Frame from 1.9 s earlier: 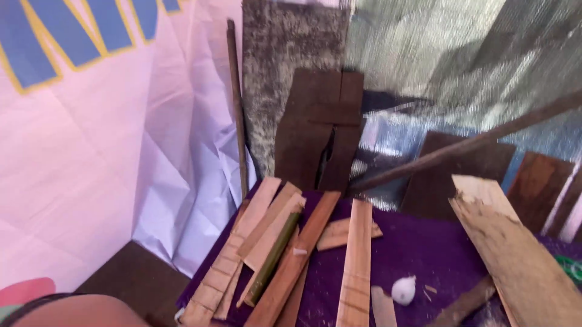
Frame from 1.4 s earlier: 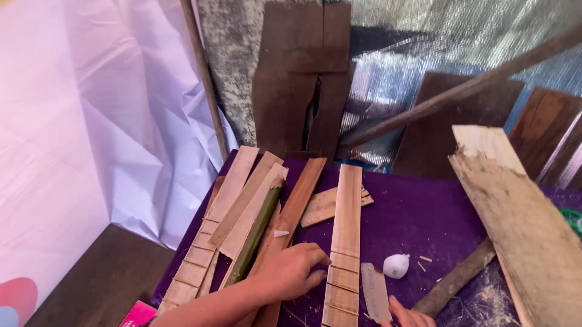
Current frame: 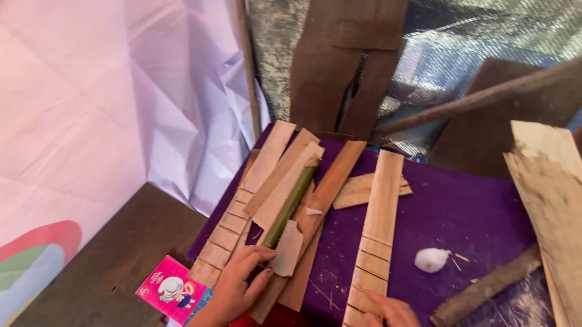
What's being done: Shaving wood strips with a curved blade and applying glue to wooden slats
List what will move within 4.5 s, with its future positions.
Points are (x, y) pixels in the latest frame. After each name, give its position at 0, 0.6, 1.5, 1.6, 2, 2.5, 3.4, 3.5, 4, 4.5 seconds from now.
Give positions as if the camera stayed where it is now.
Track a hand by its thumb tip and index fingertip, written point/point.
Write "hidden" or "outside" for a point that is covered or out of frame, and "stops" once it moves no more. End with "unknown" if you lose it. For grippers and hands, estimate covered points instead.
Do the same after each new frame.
small white glue bottle: (431, 260) (431, 260) (442, 259) (441, 259) (421, 257) (396, 244) (391, 238) (391, 237) (389, 236) (402, 242)
flat greyish sandpaper piece: (287, 248) (288, 232) stops
thin tan bamboo sliver: (376, 242) (376, 242) (379, 244) (379, 244) (380, 229) (380, 210) (380, 214) stops
left hand: (270, 269)/(275, 258) (345, 282)/(345, 267) (361, 237)/(359, 238) (358, 239)/(360, 239) (364, 224)/(358, 226) (364, 210)/(368, 208) (362, 214)/(368, 212) stops
right hand: (370, 317)/(371, 295) (424, 280)/(465, 257) (436, 269)/(455, 263) (435, 270)/(450, 261) (415, 270)/(420, 249) (397, 260)/(392, 236) (384, 250)/(385, 233) (387, 251)/(385, 233) (387, 250)/(384, 233) (407, 259)/(397, 238)

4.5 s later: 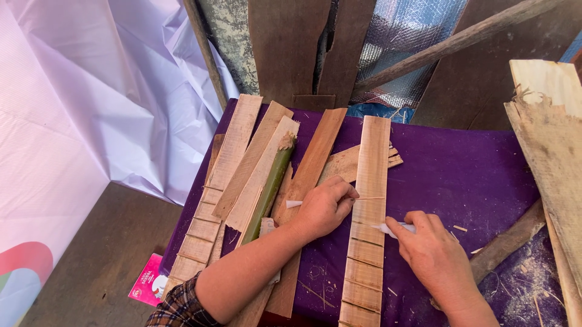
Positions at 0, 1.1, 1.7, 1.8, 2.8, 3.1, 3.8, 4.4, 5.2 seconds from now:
small white glue bottle: (397, 229) (399, 230) (397, 231) (398, 231) (408, 235) (405, 234) (426, 225) (426, 230) (426, 235)
thin tan bamboo sliver: (370, 198) (370, 201) (370, 203) (370, 203) (369, 224) stops
left hand: (349, 200)/(355, 198) (348, 202)/(354, 200) (348, 205)/(354, 202) (347, 205)/(355, 202) (351, 216)/(354, 215) stops
right hand: (403, 241)/(390, 220) (406, 240)/(393, 221) (403, 241)/(391, 222) (405, 240)/(393, 221) (411, 246)/(402, 225) (407, 242)/(397, 225) (425, 232)/(425, 211) (426, 236)/(446, 217) (386, 248)/(388, 227)

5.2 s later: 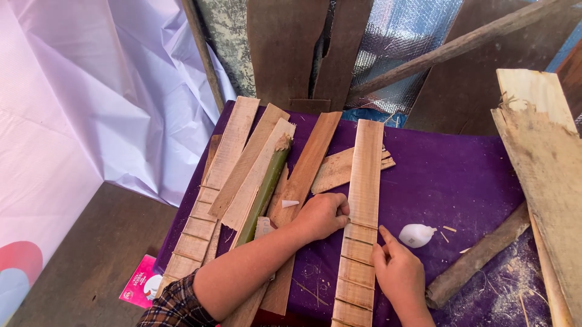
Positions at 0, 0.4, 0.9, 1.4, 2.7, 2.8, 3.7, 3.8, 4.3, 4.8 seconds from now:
right hand: (378, 248)/(380, 227) (376, 248)/(377, 227) (373, 244)/(380, 226) (372, 244)/(367, 223) (381, 249)/(376, 225) (380, 251)/(377, 226) (382, 254)/(378, 222) (379, 254)/(371, 227) (377, 250)/(370, 227) (384, 247)/(382, 221)

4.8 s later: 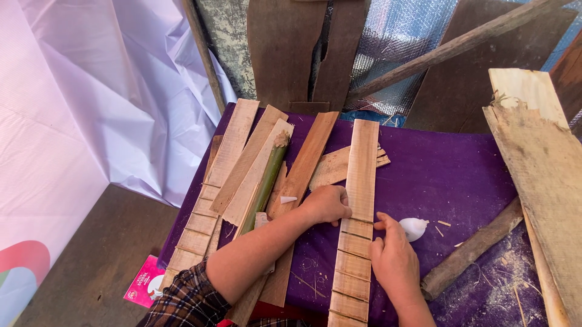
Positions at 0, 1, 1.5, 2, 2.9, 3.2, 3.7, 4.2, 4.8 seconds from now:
small white glue bottle: (412, 229) (412, 229) (412, 229) (412, 229) (412, 229) (412, 229) (412, 228) (380, 243) (372, 242)
thin green bamboo sliver: (356, 236) (356, 236) (356, 236) (356, 236) (360, 235) (360, 234) (358, 210) (353, 198) (348, 201)
left hand: (347, 214)/(344, 208) (348, 216)/(344, 211) (345, 213)/(344, 211) (345, 213)/(344, 208) (342, 234)/(344, 231) (344, 232)/(343, 232) (346, 213)/(341, 209) (340, 203)/(341, 200) (340, 206)/(340, 201)
right hand: (381, 241)/(379, 216) (377, 245)/(380, 203) (388, 247)/(405, 210) (382, 246)/(390, 214) (379, 251)/(390, 220) (384, 253)/(396, 228) (401, 236)/(431, 216) (382, 253)/(382, 231) (377, 253)/(372, 232)

